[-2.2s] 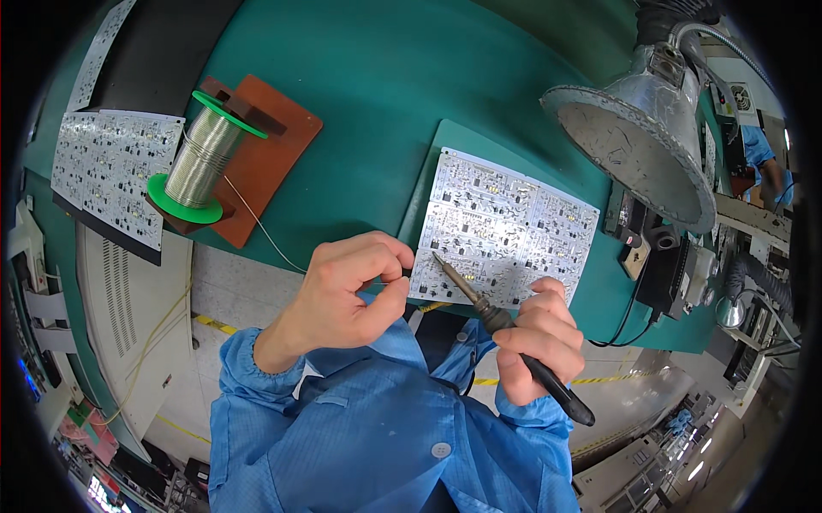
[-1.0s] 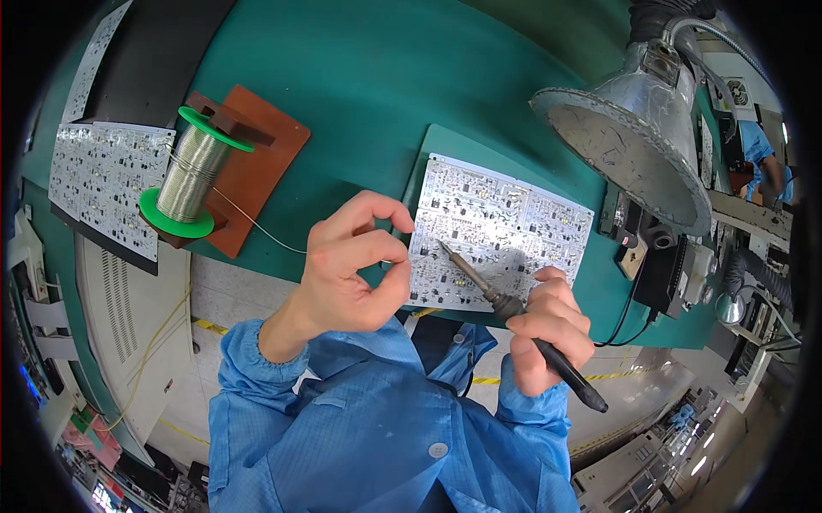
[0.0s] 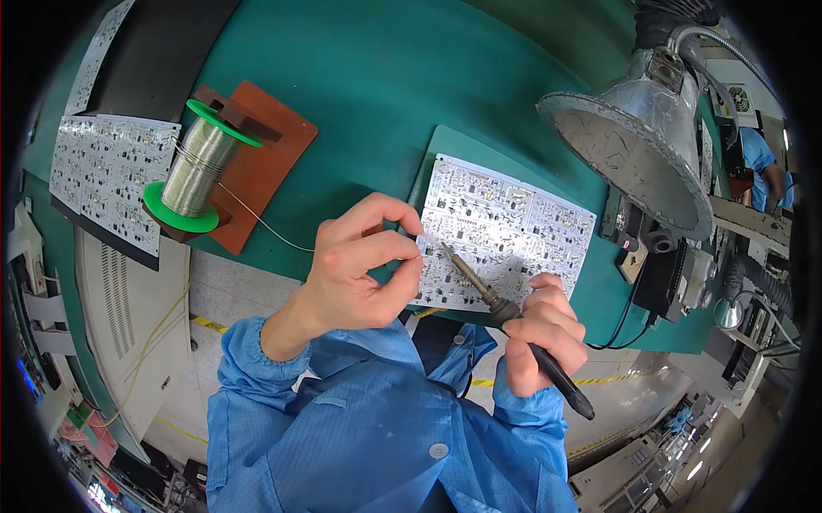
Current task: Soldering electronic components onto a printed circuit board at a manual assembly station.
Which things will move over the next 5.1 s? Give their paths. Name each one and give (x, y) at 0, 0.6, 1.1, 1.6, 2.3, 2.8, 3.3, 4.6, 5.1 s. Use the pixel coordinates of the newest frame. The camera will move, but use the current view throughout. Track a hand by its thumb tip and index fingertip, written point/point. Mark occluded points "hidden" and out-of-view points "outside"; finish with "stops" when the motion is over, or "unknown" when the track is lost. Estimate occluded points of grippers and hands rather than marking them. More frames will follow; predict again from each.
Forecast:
black-handled soldering iron: (509, 317) (508, 287) (531, 280) (522, 272) (532, 271) (524, 236) (524, 235) (614, 272) (583, 285)
strand of solder wire: (277, 236) (277, 235) (274, 232) (283, 226) (280, 224) (286, 213) (284, 212) (288, 215) (280, 234)
left hand: (408, 261)/(413, 257) (414, 238)/(417, 232) (410, 233)/(417, 226) (425, 223)/(432, 216) (420, 220)/(423, 216) (432, 184)/(435, 178) (428, 186)/(432, 181) (407, 176)/(405, 175) (395, 212)/(392, 210)
right hand: (508, 336)/(510, 325) (503, 307)/(511, 296) (530, 306)/(535, 289) (524, 296)/(529, 280) (536, 298)/(539, 280) (525, 263)/(533, 245) (524, 264)/(530, 240) (606, 280)/(621, 260) (546, 305)/(585, 287)

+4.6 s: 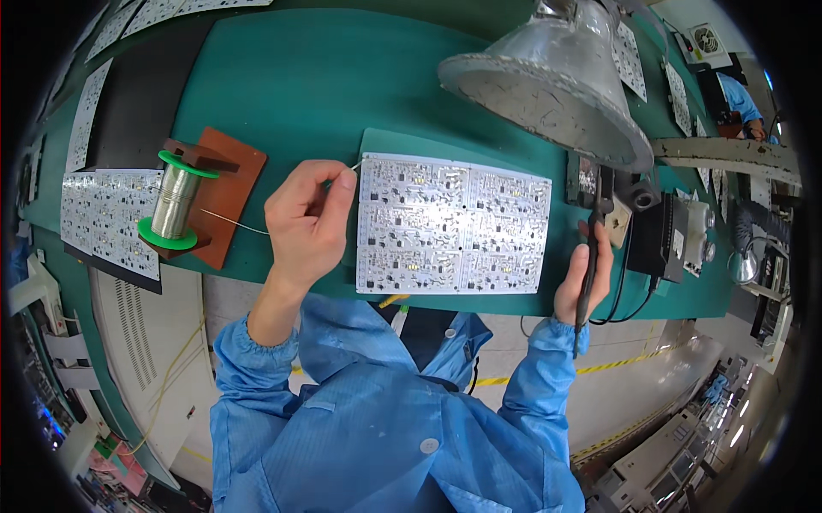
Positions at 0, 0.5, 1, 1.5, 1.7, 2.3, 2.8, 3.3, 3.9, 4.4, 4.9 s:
black-handled soldering iron: (593, 237) (557, 255) (545, 270) (506, 312) (507, 310) (539, 309) (543, 300) (550, 274) (551, 276) (590, 256) (591, 229)
white circuit board panel: (456, 227) (447, 224) (440, 222) stops
strand of solder wire: (252, 230) (236, 245) (237, 244) (282, 246) (281, 246) (293, 248) (293, 241) (296, 240) (297, 243) (284, 258) (273, 225)
left hand: (348, 180)/(346, 179) (343, 213)/(341, 212) (352, 235)/(355, 230) (422, 270)/(430, 266) (422, 267)/(431, 264) (453, 296)/(463, 291) (452, 273)/(461, 267) (451, 271)/(462, 266) (448, 273)/(458, 269) (430, 261)/(433, 261) (408, 237)/(416, 231)
right hand: (585, 247)/(600, 224) (522, 283)/(558, 257) (525, 304)/(544, 278) (508, 329)/(509, 323) (505, 333)/(508, 322) (539, 334)/(542, 319) (547, 320)/(545, 308) (574, 302)/(561, 283) (572, 302)/(561, 286) (582, 292)/(583, 263) (577, 245)/(589, 222)

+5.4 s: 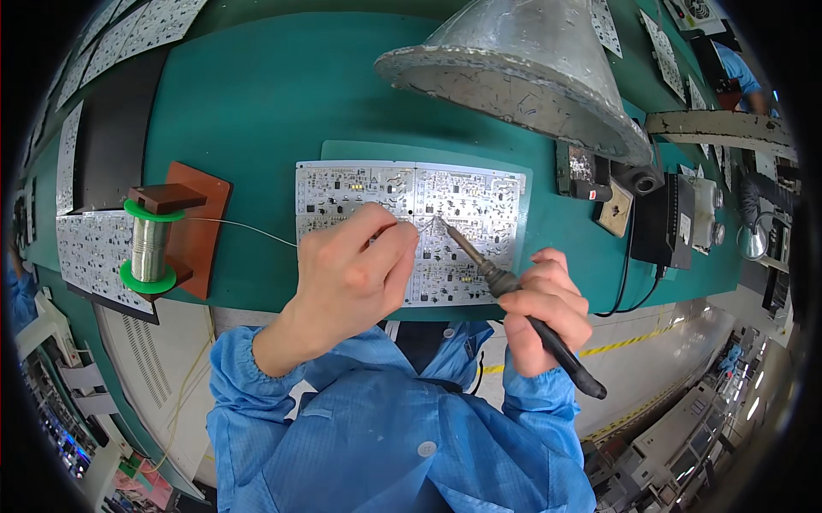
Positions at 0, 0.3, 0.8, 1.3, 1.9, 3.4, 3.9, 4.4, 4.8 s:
black-handled soldering iron: (505, 286) (498, 282) (528, 276) (589, 222) (517, 246) (605, 246) (612, 247) (597, 226) (596, 229)
strand of solder wire: (271, 236) (270, 237) (261, 244) (218, 246) (265, 206) (283, 224) (283, 224) (283, 224) (244, 219)
left hand: (404, 240)/(410, 239) (402, 242)/(407, 240) (389, 246)/(395, 243) (307, 233)/(308, 229) (404, 190)/(405, 188) unknown
right hand: (500, 320)/(509, 297) (493, 301)/(497, 295) (523, 308)/(526, 289) (578, 242)/(589, 217) (511, 278)/(519, 255) (592, 270)/(607, 246) (598, 266)/(612, 240) (580, 240)/(593, 218) (580, 247)/(595, 223)

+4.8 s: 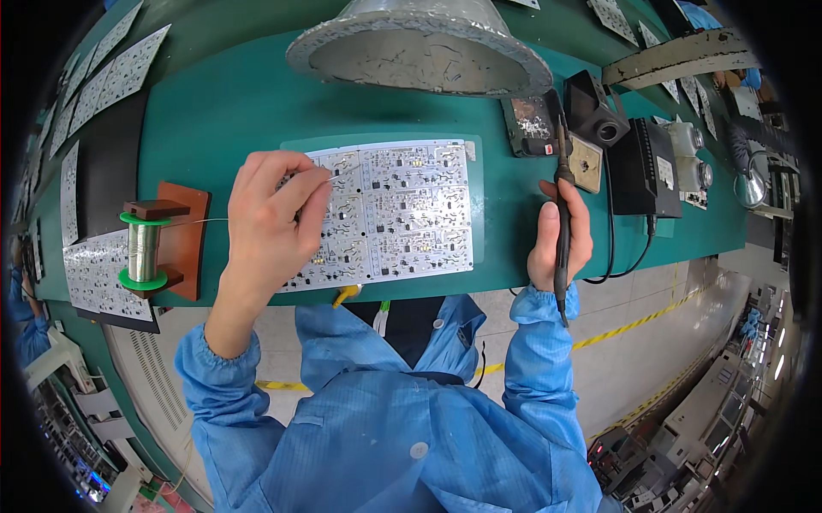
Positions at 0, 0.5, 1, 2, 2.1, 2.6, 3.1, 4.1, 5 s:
black-handled soldering iron: (564, 186) (550, 181) (525, 182) (543, 247) (542, 254) (545, 260) (556, 248) (540, 246) (538, 236)
white circuit board panel: (363, 213) (363, 213) (361, 214) (381, 311) (386, 316) (407, 332) (429, 325) (384, 294) (340, 293)
strand of solder wire: (218, 219) (223, 169) (200, 274) (207, 248) stops
left hand: (313, 188)/(321, 172) (220, 197)/(231, 177) (272, 213)/(272, 214) (294, 312)/(244, 290) (311, 297)/(251, 260) (350, 328)/(301, 288) (375, 312)/(341, 284) (350, 300)/(277, 283) (254, 248)/(224, 239)
right hand: (550, 208)/(562, 181) (530, 205)/(542, 180) (499, 217)/(525, 180) (483, 286)/(530, 260) (482, 289)/(530, 265) (489, 285)/(520, 259) (515, 278)/(541, 260) (475, 278)/(523, 262) (478, 274)/(512, 237)

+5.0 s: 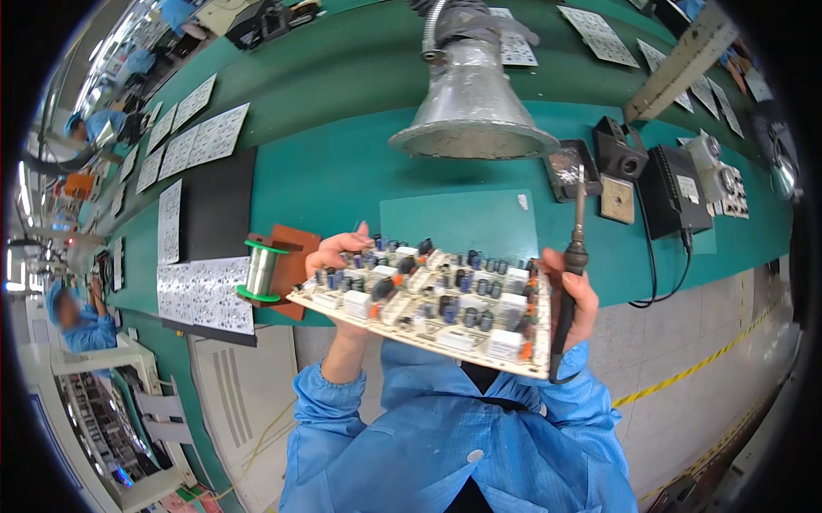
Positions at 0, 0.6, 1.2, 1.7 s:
black-handled soldering iron: (575, 260) (560, 265) (574, 257) (661, 239)
white circuit board panel: (428, 304) (329, 295) (303, 72) (314, 69)
left hand: (364, 272)/(339, 267) (235, 279)/(236, 275) (300, 67)/(250, 66) (333, 81)/(311, 59)
right hand: (532, 295)/(555, 263) (510, 306)/(554, 280) (546, 284)/(569, 265) (675, 247)/(669, 245)

